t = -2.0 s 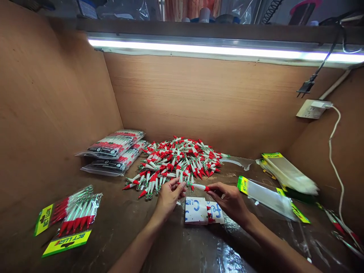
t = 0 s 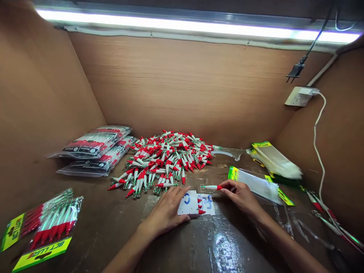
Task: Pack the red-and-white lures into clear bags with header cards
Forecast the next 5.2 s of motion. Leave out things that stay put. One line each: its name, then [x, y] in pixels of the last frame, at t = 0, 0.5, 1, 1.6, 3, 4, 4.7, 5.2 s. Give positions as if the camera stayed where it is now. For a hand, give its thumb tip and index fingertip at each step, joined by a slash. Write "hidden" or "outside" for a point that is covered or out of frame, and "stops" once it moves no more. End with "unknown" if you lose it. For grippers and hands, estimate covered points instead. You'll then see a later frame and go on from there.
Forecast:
white cardboard sleeve with blue lettering: [193, 204] [197, 207] [198, 211] [199, 218] [201, 213] [203, 204] [202, 206] [202, 203]
red-and-white lure: [212, 187] [207, 198] [206, 206] hidden hidden hidden hidden hidden
red-and-white lure: hidden hidden hidden [155, 184] [217, 184] [222, 182] [219, 187] [220, 187]
left hand: [188, 220]/[192, 188] [191, 224]/[195, 188] [194, 230]/[199, 193] [194, 237]/[199, 207] [193, 231]/[201, 197] [196, 223]/[198, 187] [197, 226]/[199, 190] [196, 223]/[197, 186]
right hand: [222, 188]/[220, 188] [214, 198]/[213, 199] [209, 207]/[204, 207] [158, 183]/[159, 184] [229, 188]/[228, 186] [234, 188]/[235, 187] [234, 196]/[234, 196] [235, 198]/[236, 197]

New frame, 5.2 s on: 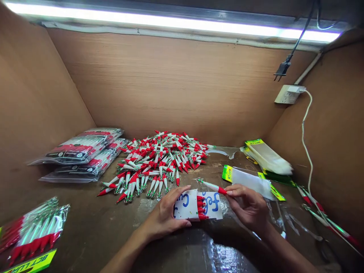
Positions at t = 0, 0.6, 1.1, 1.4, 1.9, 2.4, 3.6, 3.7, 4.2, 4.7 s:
red-and-white lure: [213, 187] [212, 192] [211, 193] [211, 193] [210, 193] [209, 193] [215, 187] [215, 187] [206, 194] [201, 188]
left hand: [189, 225]/[190, 187] [188, 223]/[189, 186] [188, 224]/[190, 187] [188, 224]/[190, 187] [189, 224]/[190, 187] [189, 224]/[190, 187] [189, 221]/[189, 184] [189, 222]/[189, 184] [190, 224]/[191, 186] [195, 218]/[194, 187]
right hand: [228, 198]/[229, 196] [225, 191]/[226, 194] [224, 193]/[225, 196] [224, 193]/[226, 195] [223, 193]/[226, 196] [224, 195]/[225, 197] [229, 188]/[230, 189] [228, 187]/[230, 189] [217, 194]/[219, 196] [211, 191]/[205, 193]

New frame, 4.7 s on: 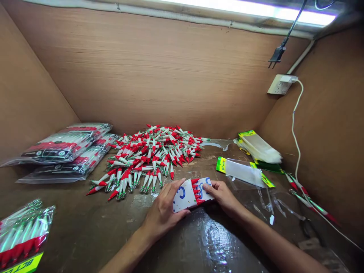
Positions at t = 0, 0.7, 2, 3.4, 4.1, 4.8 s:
white cardboard sleeve with blue lettering: [191, 194] [197, 207] [198, 214] [198, 214] [197, 210] [225, 225]
clear bag with yellow header card: [240, 171] [240, 171] [233, 167] [182, 196] [158, 228] [156, 255]
left hand: [189, 210]/[187, 181] [188, 208]/[190, 194] [181, 197]/[182, 182] [175, 187]/[173, 176] [153, 216]/[160, 209] outside
right hand: [204, 183]/[199, 186] [203, 191]/[202, 192] [236, 168]/[237, 167] [205, 185]/[207, 189] [188, 255]/[182, 220] [228, 239]/[227, 213]

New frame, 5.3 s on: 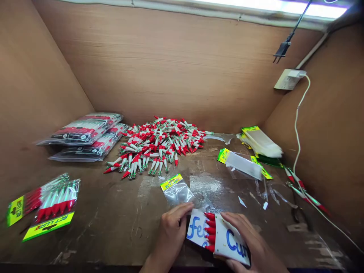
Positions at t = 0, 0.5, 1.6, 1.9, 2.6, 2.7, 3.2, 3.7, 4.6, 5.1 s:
white cardboard sleeve with blue lettering: [220, 236] [219, 229] [212, 231] [208, 227] [195, 207] [196, 206] [198, 213] [203, 211] [195, 168] [201, 153]
clear bag with yellow header card: [179, 196] [181, 199] [180, 201] [179, 201] [175, 187] [175, 188] [171, 192] [178, 194] [189, 186] [189, 193]
left hand: [184, 212]/[195, 207] [202, 231]/[207, 210] [205, 229]/[211, 209] [206, 232]/[211, 211] [189, 204]/[196, 202] [190, 205]/[196, 202] [173, 199]/[179, 184] [188, 188]/[193, 186] [198, 188]/[199, 178] [199, 195]/[200, 192]
right hand: [232, 255]/[223, 218] [224, 239]/[223, 208] [214, 240]/[213, 210] [212, 234]/[208, 205] [198, 224]/[205, 196] [199, 223]/[206, 195] [200, 235]/[205, 203] [200, 221]/[200, 193] [189, 159]/[205, 157] [205, 143]/[199, 138]

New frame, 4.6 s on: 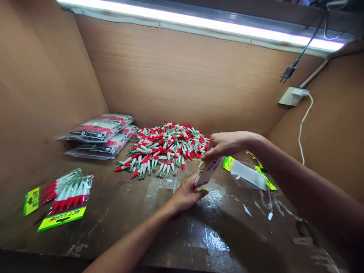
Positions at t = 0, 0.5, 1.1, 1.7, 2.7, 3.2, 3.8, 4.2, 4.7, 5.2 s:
white cardboard sleeve with blue lettering: [207, 171] [213, 158] [235, 182] [241, 178] stops
clear bag with yellow header card: [199, 188] [200, 195] [200, 192] [204, 196] [209, 204] [208, 209] [203, 207] [203, 207] [199, 214] [200, 213]
left hand: [208, 191]/[209, 181] [210, 197]/[210, 194] [208, 190]/[208, 187] [208, 190]/[207, 184] [208, 191]/[209, 183] [207, 184]/[209, 184] [210, 201]/[207, 199] [210, 200]/[209, 197] [205, 187]/[204, 193] [203, 183]/[205, 187]
right hand: [205, 161]/[219, 161] [220, 147]/[213, 143] [223, 172]/[219, 172] [210, 187]/[211, 188] [215, 179]/[215, 185] [217, 176]/[210, 182] [215, 185]/[214, 187] [214, 185]/[215, 189] [210, 187]/[211, 193] [208, 186]/[210, 192]

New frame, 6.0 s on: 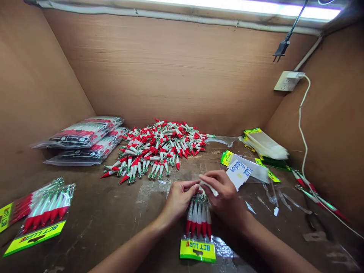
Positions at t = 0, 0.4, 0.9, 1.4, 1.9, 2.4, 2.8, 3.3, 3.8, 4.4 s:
clear bag with yellow header card: [198, 225] [200, 235] [200, 219] [197, 207] [197, 208] [196, 209] [195, 210] [200, 222] [203, 223] [205, 225]
clear adhesive backing strip: hidden hidden [211, 175] [254, 179] hidden hidden hidden hidden hidden hidden
left hand: [201, 186]/[204, 183] [201, 192]/[204, 202] [198, 182]/[200, 177] [190, 175]/[192, 171] [192, 176]/[194, 173] [191, 175]/[193, 172] [193, 176]/[194, 173] [199, 187]/[200, 191] [202, 198]/[202, 184] [202, 217]/[202, 194]
right hand: [205, 185]/[199, 176] [203, 189]/[200, 190] [228, 161]/[224, 164] [262, 173]/[252, 176] [227, 174]/[225, 182] [277, 156]/[266, 165] [225, 176]/[220, 174] [205, 192]/[204, 194] [205, 193]/[205, 196] [208, 196]/[206, 198]

